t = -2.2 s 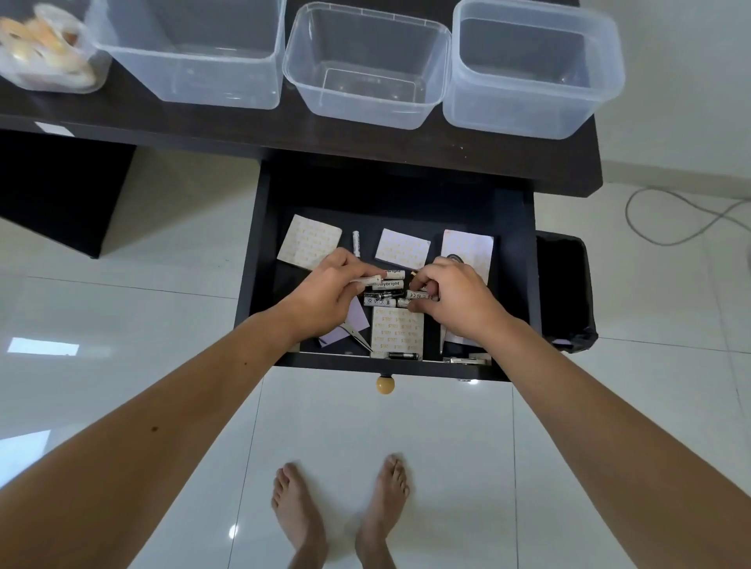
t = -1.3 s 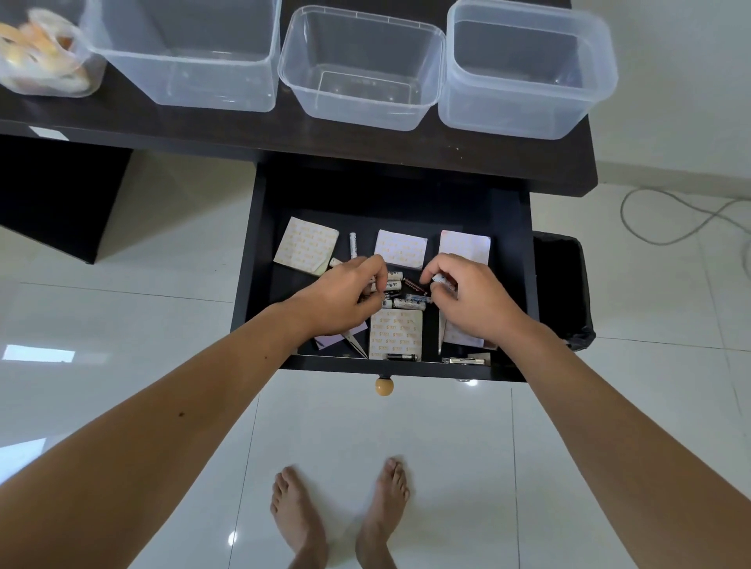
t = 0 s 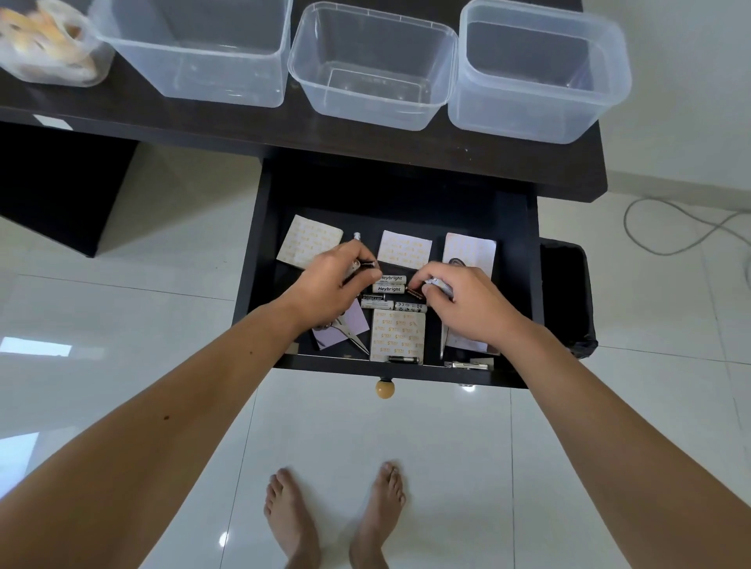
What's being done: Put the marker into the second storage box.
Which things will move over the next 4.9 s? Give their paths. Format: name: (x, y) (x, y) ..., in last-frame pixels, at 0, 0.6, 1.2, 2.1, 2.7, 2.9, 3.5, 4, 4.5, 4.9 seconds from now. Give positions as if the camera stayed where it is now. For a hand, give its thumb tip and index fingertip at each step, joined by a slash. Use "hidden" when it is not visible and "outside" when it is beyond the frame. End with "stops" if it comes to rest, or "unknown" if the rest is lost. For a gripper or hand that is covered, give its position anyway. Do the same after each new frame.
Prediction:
bunch of small markers: (358, 267) (366, 273) (373, 275) (349, 274) (338, 271) (341, 277) (345, 270) (343, 262) (337, 270) (344, 274)
bunch of small markers: (438, 285) (433, 289) (440, 286) (433, 286) (411, 279) (409, 280) (415, 282) (410, 286) (409, 280) (397, 295)
left hand: (376, 270)/(374, 267) (388, 278)/(389, 270) (392, 288)/(386, 270) (357, 274)/(361, 272) (354, 274)/(352, 271) (363, 286)/(352, 276) (364, 270)/(359, 267) (347, 263)/(361, 254) (357, 269)/(357, 263) (353, 275)/(358, 262)
right hand: (428, 287)/(411, 286) (414, 295)/(416, 290) (422, 289)/(411, 286) (411, 291)/(403, 273) (386, 296)/(382, 279) (389, 292)/(392, 285) (394, 298)/(397, 286) (386, 306)/(394, 294) (389, 286)/(391, 282) (374, 315)/(379, 297)

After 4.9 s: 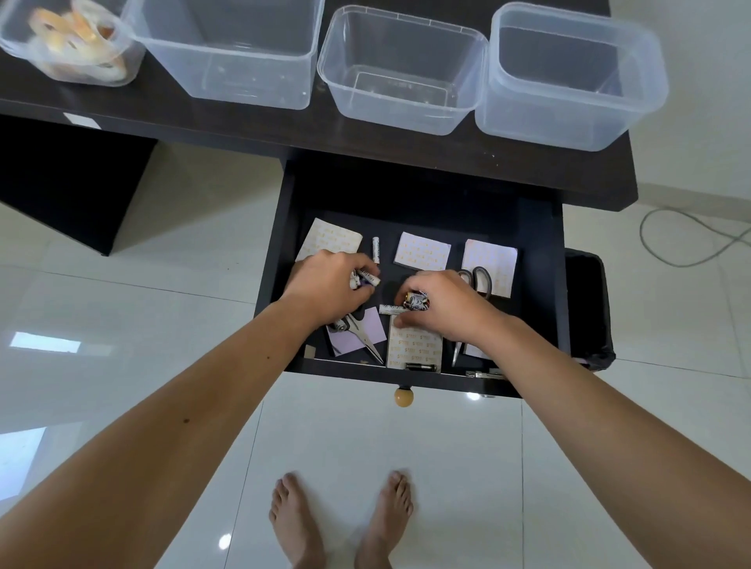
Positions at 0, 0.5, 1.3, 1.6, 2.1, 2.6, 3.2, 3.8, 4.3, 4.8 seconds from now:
bunch of small markers: (363, 278) (358, 265) (342, 262) (343, 269) (346, 280) (348, 284) (348, 281) (353, 270) (344, 251) (347, 263)
bunch of small markers: (415, 302) (429, 276) (393, 241) (401, 239) (428, 275) (424, 286) (455, 295) (464, 320) stops
left hand: (371, 279)/(376, 267) (375, 265)/(372, 259) (364, 264)/(359, 261) (369, 273)/(354, 271) (371, 301)/(362, 265) (374, 302)/(355, 274) (366, 296)/(356, 288) (382, 267)/(373, 274) (368, 244)/(365, 250) (374, 260)/(378, 258)
right hand: (392, 321)/(397, 303) (405, 286)/(392, 260) (364, 252)/(380, 246) (375, 249)/(384, 245) (411, 287)/(400, 273) (395, 302)/(401, 292) (430, 321)/(436, 309) (445, 357)/(449, 332) (439, 345)/(436, 317) (441, 346)/(453, 329)

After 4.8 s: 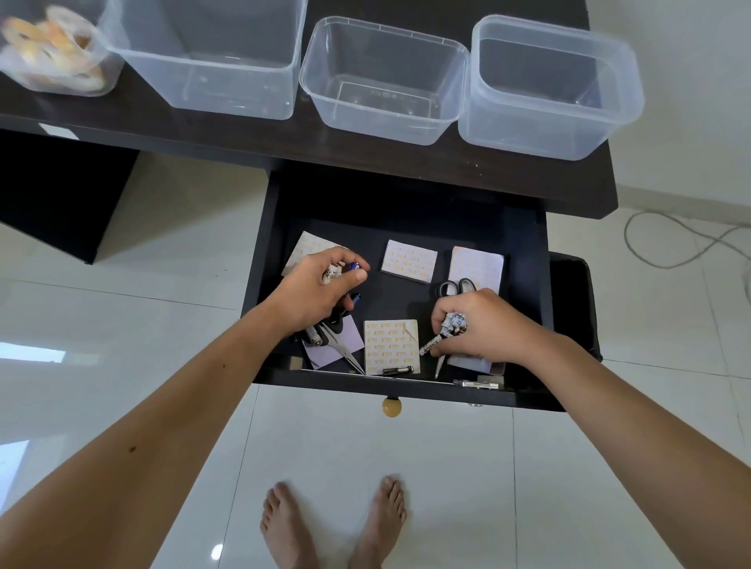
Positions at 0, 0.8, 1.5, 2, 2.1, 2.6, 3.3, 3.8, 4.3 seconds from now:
bunch of small markers: (334, 272) (340, 294) (257, 255) (223, 278) (224, 280) (256, 280) (304, 289) (304, 304) (306, 302)
bunch of small markers: (453, 324) (445, 303) (404, 295) (335, 310) (331, 317) (380, 311) (417, 348) (436, 324) (438, 324)
left hand: (361, 269)/(366, 267) (364, 313)/(354, 296) (294, 251)/(298, 224) (266, 277)/(257, 280) (268, 280)/(261, 281) (300, 290)/(293, 286) (315, 334)/(313, 309) (275, 328)/(305, 318) (278, 315)/(303, 306)
right hand: (429, 355)/(441, 337) (418, 323)/(422, 306) (378, 312)/(375, 306) (303, 345)/(316, 327) (300, 345)/(316, 328) (369, 335)/(351, 327) (403, 373)/(399, 363) (414, 347)/(419, 339) (413, 348)/(420, 339)

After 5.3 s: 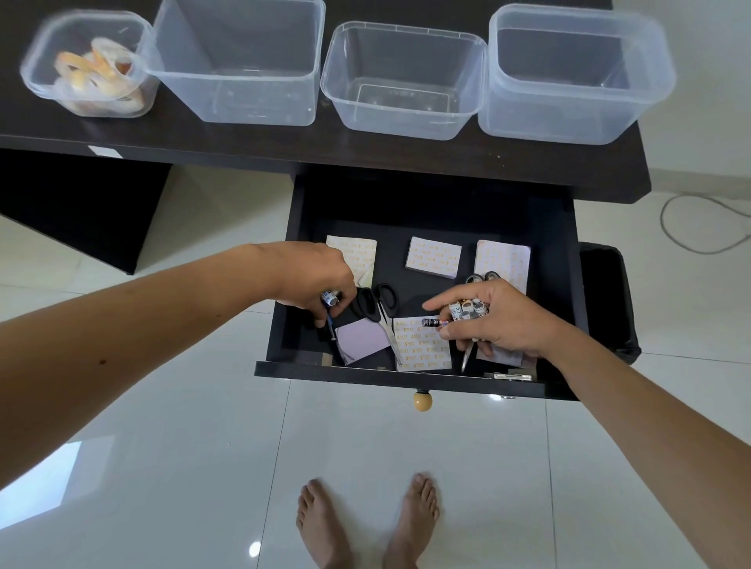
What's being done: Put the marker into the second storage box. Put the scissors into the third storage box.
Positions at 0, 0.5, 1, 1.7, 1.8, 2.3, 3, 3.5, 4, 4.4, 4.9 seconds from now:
bunch of small markers: (331, 298) (330, 282) (246, 222) outside (207, 6) (228, 48) (233, 85) stops
bunch of small markers: (467, 310) (473, 297) (405, 234) outside (277, 14) (272, 42) (278, 86) stops
black and grey scissors: (474, 326) (474, 326) (474, 326) (474, 326) (474, 326) (474, 326) (474, 326) (474, 326) (477, 316) (473, 317) (476, 307)
left hand: (322, 323)/(331, 313) (345, 303)/(374, 292) (264, 223)/(280, 201) outside outside (232, 27)/outside outside (373, 300)/(385, 276) (389, 321)/(386, 276) (385, 324)/(381, 274) (394, 326)/(391, 295)
right hand: (441, 333)/(428, 311) (443, 306)/(427, 292) (360, 252)/(349, 228) (232, 1)/outside (246, 19)/outside (255, 27)/outside (316, 33)/(312, 8) (465, 286)/(465, 273) (467, 311)/(474, 269) (463, 319)/(469, 279) (472, 298)/(471, 272)

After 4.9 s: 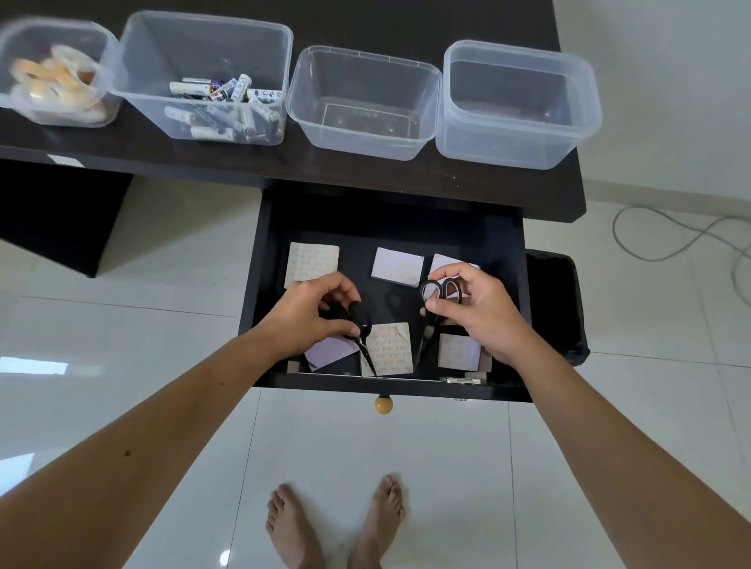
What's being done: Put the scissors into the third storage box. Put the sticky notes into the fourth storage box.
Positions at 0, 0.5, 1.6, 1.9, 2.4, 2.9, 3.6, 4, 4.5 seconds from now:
black-handled scissors: (358, 334) (334, 259) (359, 119) stops
black and grey scissors: (435, 316) (428, 280) (442, 76) (378, 77) (369, 110) stops
beige patterned sticky note pad: (386, 348) (386, 348) (386, 348) (386, 348) (386, 348) (386, 348) (385, 348) (387, 351) (386, 322)
large pink-lilac sticky note pad: (453, 272) (453, 272) (453, 272) (453, 272) (453, 272) (453, 272) (448, 280) (439, 282) (443, 268)
left hand: (358, 334)/(356, 305) (321, 246)/(313, 221) (324, 10)/outside (285, 56)/(297, 40) (297, 123)/(308, 95) (354, 288)/(360, 261) (386, 359)/(399, 306) (385, 355)/(399, 320) (386, 313)/(394, 298)
right hand: (431, 308)/(430, 283) (427, 259)/(434, 234) (461, 17)/outside (390, 26)/(407, 11) (398, 41)/(398, 25) (418, 248)/(418, 231) (440, 304)/(440, 259) (434, 311)/(448, 262) (428, 301)/(449, 248)

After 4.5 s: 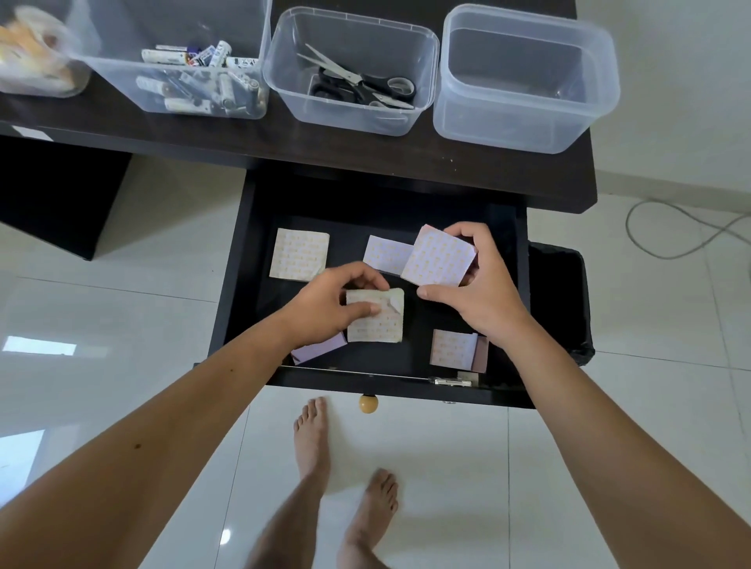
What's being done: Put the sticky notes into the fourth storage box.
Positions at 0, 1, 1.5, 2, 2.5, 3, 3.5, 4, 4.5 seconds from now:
beige patterned sticky note pad: (375, 316) (366, 286) (244, 269) (245, 270) (258, 259) (339, 279) (340, 292) (338, 285) (345, 286)
large pink-lilac sticky note pad: (438, 259) (374, 281) (257, 268) (259, 270) (270, 259) (342, 272) (342, 288) (340, 281) (349, 279)
cream patterned sticky note pad: (299, 255) (299, 255) (302, 254) (317, 252) (354, 229) (355, 265) (348, 286) (346, 278) (353, 288)
small lilac patterned sticky note pad: (387, 255) (387, 255) (387, 255) (387, 255) (387, 255) (389, 254) (391, 254) (405, 247) (362, 265)
left hand: (375, 306)/(384, 291) (370, 293)/(372, 245) (244, 272)/(240, 232) (245, 274)/(244, 233) (257, 263)/(253, 222) (330, 281)/(330, 225) (339, 298)/(338, 257) (336, 293)/(336, 252) (345, 294)/(347, 239)
right hand: (420, 295)/(444, 237) (383, 277)/(371, 249) (313, 255)/(318, 227) (312, 266)/(327, 235) (376, 224)/(374, 202) (376, 256)/(372, 235) (399, 269)/(412, 232) (431, 247)/(428, 232) (386, 254)/(375, 245)

